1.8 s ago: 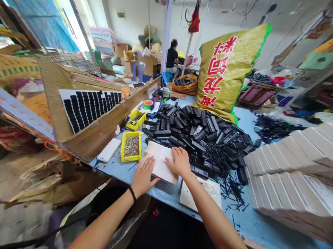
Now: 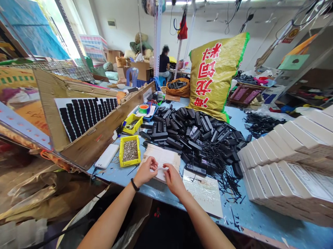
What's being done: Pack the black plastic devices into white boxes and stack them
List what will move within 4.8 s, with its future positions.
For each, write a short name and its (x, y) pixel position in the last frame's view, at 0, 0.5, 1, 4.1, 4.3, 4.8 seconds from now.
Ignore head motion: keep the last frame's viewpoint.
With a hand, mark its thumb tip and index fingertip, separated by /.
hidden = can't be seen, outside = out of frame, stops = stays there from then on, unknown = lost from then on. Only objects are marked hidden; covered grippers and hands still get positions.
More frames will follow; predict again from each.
left hand: (157, 171)/(156, 165) (156, 173)/(155, 164) (157, 173)/(158, 171) (156, 175)/(162, 164) (156, 177)/(161, 164) (156, 179)/(161, 160)
right hand: (165, 172)/(162, 166) (158, 169)/(159, 169) (158, 166)/(163, 168) outside (253, 214)/(253, 207) (175, 170)/(175, 169)

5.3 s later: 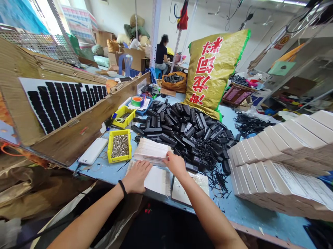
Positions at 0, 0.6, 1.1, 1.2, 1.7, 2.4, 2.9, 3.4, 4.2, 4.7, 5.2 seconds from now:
stack of flat white boxes: (151, 165) (150, 165) (151, 162) (151, 163) (150, 166) (149, 162) (150, 154) (150, 154) (153, 157) stops
yellow tray of small metal parts: (120, 145) (120, 145) (120, 145) (120, 145) (120, 145) (120, 145) (120, 145) (120, 145) (120, 146) (124, 149) (127, 154)
black plastic device: hidden hidden hidden hidden hidden hidden hidden hidden (177, 143) (149, 173) (152, 175)
left hand: (144, 186)/(153, 167) (141, 185)/(146, 179) (148, 178)/(150, 163) (148, 178)/(149, 163) (151, 186)/(149, 170) (150, 180)/(152, 165) (152, 171)/(153, 155) (148, 173)/(150, 160) (112, 153)/(106, 149) (115, 154)/(116, 147) (120, 159)/(120, 151)
right hand: (164, 160)/(167, 157) (152, 176)/(152, 171) (153, 161)/(156, 147) (152, 156)/(153, 142) (147, 159)/(147, 144) (147, 149)/(147, 137) (156, 161)/(157, 151) (155, 167)/(159, 154) (177, 149)/(179, 140) (154, 178)/(151, 167) (157, 180)/(154, 167)

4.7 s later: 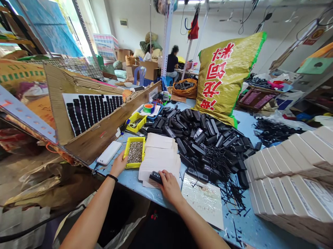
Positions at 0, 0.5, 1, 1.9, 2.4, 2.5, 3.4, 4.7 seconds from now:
black plastic device: (157, 178) (160, 180) (195, 198) (196, 204) (188, 194) (200, 198) (221, 191) (238, 205)
left hand: (127, 156)/(128, 150) (131, 161)/(131, 154) (135, 163)/(137, 162) (196, 187)/(193, 187) (181, 179)/(179, 179) (182, 181)/(179, 180) (202, 193)/(193, 189) (191, 192)/(187, 184)
right hand: (161, 183)/(159, 172) (165, 185)/(162, 172) (193, 202)/(193, 195) (198, 185)/(201, 176) (187, 198)/(189, 189) (194, 193)/(196, 189) (229, 183)/(226, 186) (236, 198)/(230, 197)

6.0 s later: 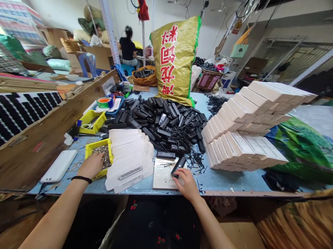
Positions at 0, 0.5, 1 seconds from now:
left hand: (103, 159)/(104, 160) (126, 190)/(128, 178) (157, 206)/(162, 198)
right hand: (174, 178)/(173, 175) (152, 179)/(150, 164) outside

